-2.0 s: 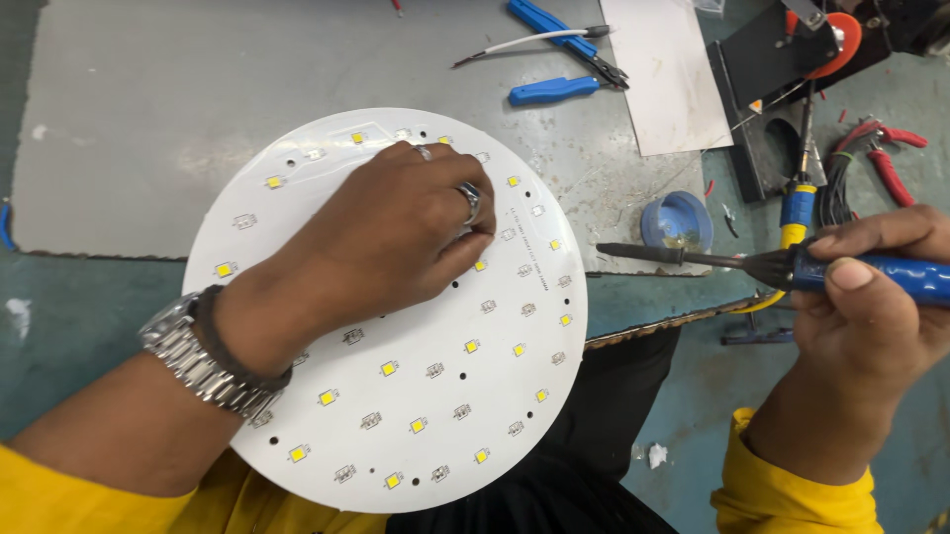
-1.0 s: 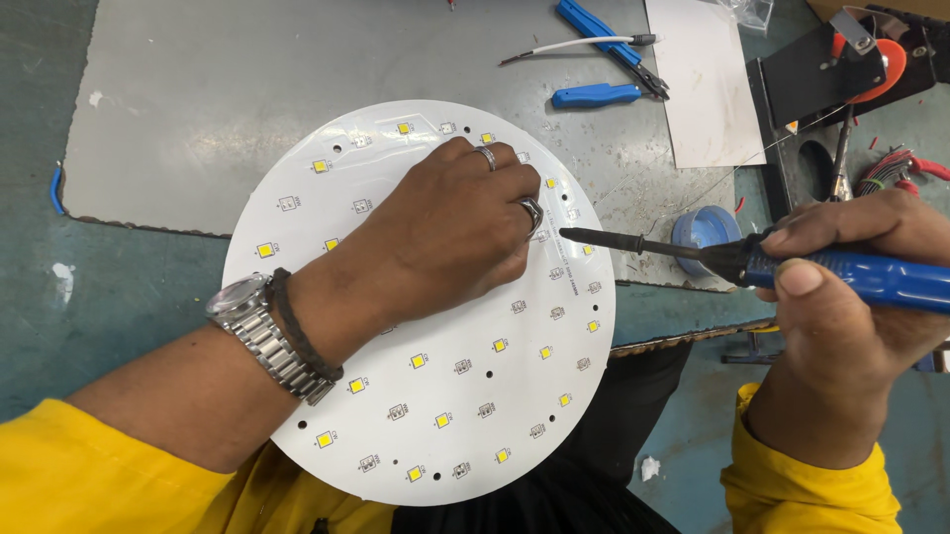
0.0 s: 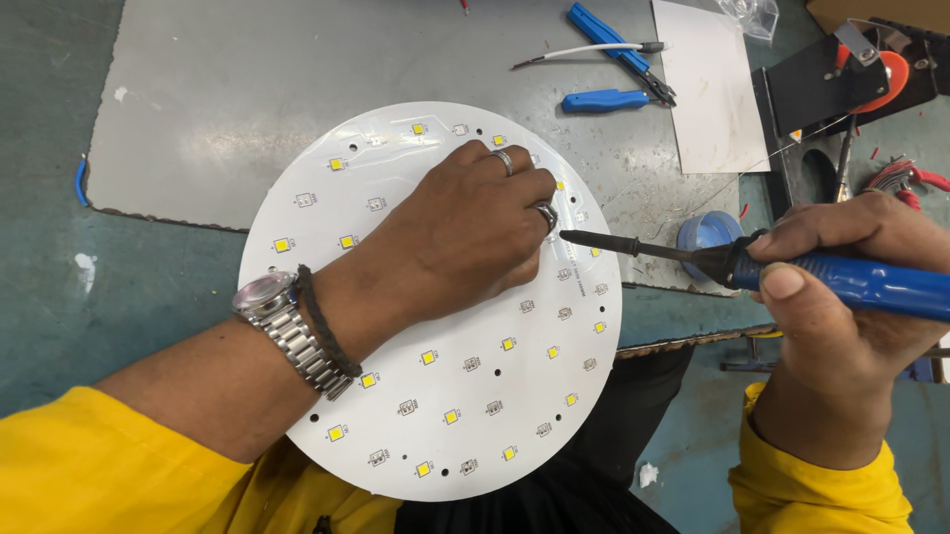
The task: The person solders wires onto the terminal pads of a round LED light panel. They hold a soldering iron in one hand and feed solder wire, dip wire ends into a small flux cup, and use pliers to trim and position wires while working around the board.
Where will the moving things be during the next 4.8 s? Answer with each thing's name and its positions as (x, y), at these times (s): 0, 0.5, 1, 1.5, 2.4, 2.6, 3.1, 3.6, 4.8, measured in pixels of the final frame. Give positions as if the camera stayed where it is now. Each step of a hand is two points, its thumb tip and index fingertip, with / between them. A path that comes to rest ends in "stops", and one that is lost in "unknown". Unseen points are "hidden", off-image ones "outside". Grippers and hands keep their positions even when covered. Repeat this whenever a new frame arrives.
blue-handled soldering iron: (754, 268) (743, 269) (740, 269) (748, 269) (761, 265) (812, 276) (819, 299) (816, 302) (742, 261)
right hand: (772, 263)/(785, 248) (749, 269)/(768, 252) (741, 268)/(760, 257) (750, 268)/(769, 256) (791, 261)/(794, 254) (875, 279)/(866, 275) (859, 296)/(860, 283) (852, 297)/(848, 290) (757, 252)/(763, 241)

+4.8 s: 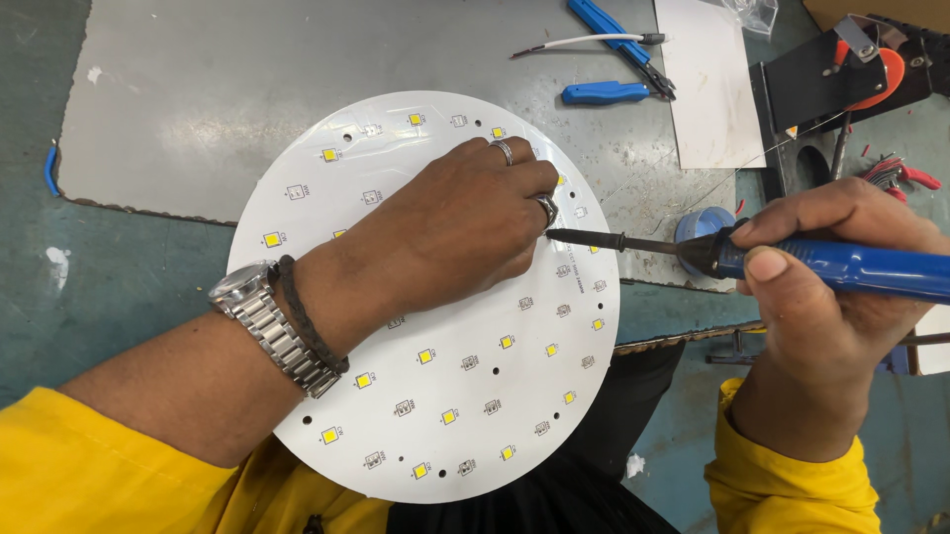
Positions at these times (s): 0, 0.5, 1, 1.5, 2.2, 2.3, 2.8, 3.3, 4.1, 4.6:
blue-handled soldering iron: (742, 257) (753, 257) (745, 254) (743, 261) (743, 262) (737, 265) (757, 263) (761, 266) outside outside
right hand: (759, 247)/(762, 237) (777, 241)/(778, 239) (765, 236)/(761, 234) (758, 249)/(761, 235) (766, 249)/(766, 245) (759, 254)/(760, 248) (793, 248)/(786, 244) (798, 254)/(794, 247) outside (639, 125)/(651, 75)

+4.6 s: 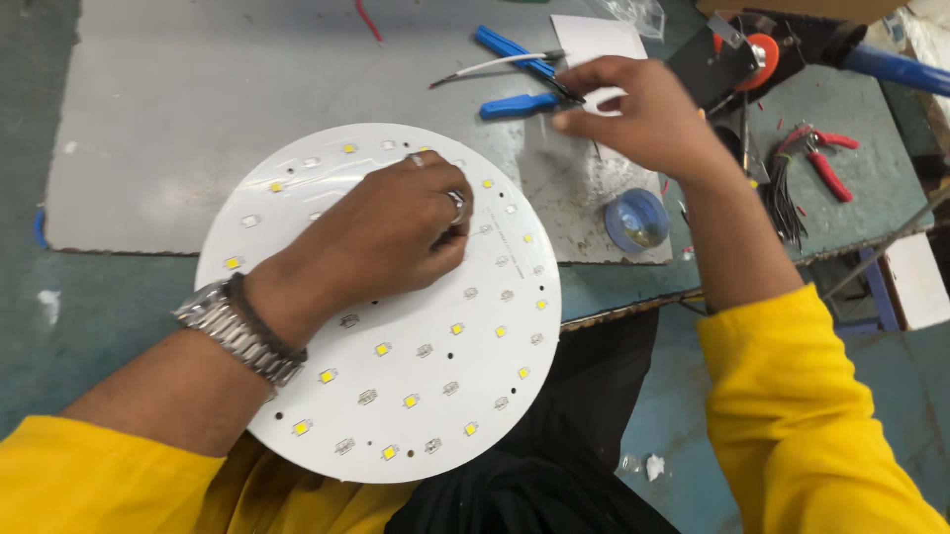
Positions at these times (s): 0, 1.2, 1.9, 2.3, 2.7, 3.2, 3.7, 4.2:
blue-handled cutting pliers: (534, 82) outside (767, 281) (726, 268) (613, 207) (551, 192) (551, 193) (638, 95)
left hand: (455, 240)/(443, 239) (469, 224)/(460, 228) (444, 228)/(436, 210) (424, 240)/(423, 220) (441, 236)/(435, 236) (457, 232)/(462, 229) (461, 233)/(465, 231) (460, 214)/(457, 209)
right hand: (566, 127)/(569, 84) outside outside/(813, 202) (872, 279)/(770, 211) (765, 204)/(661, 143) (686, 171)/(601, 137) (659, 172)/(584, 135) (761, 20)/(708, 6)

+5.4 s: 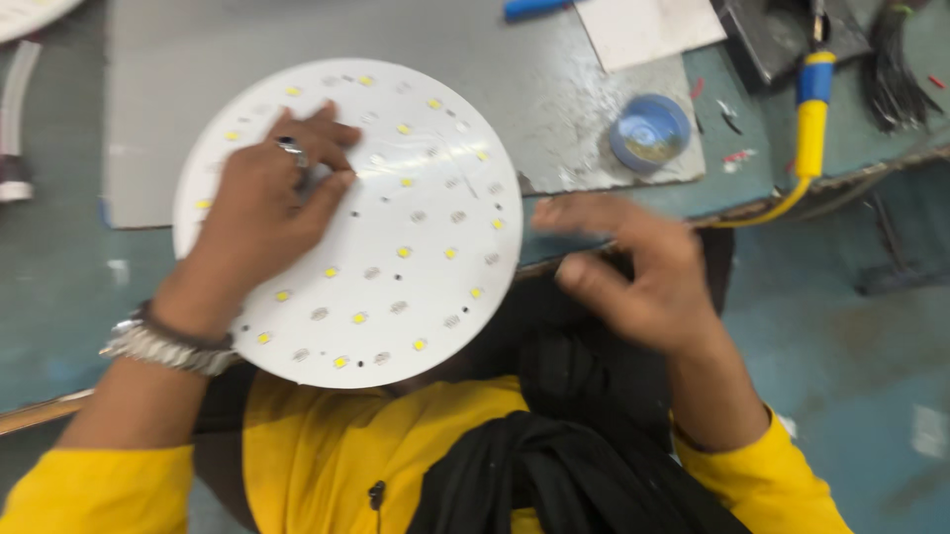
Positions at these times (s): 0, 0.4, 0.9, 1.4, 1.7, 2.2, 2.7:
small blue flux cup: (649, 133) (649, 133) (649, 133) (649, 133) (610, 171) (563, 229) (571, 223)
left hand: (343, 176)/(341, 168) (350, 167)/(347, 162) (402, 238)/(402, 231) (423, 224)/(418, 223) (490, 237)/(485, 234) (530, 276)/(515, 274) (528, 282)/(519, 270)
right hand: (567, 270)/(561, 221) (464, 334)/(454, 302) (597, 230)/(637, 187) (615, 170)/(744, 59) (579, 210)/(709, 91) (537, 269)/(677, 200) (546, 260)/(692, 190)

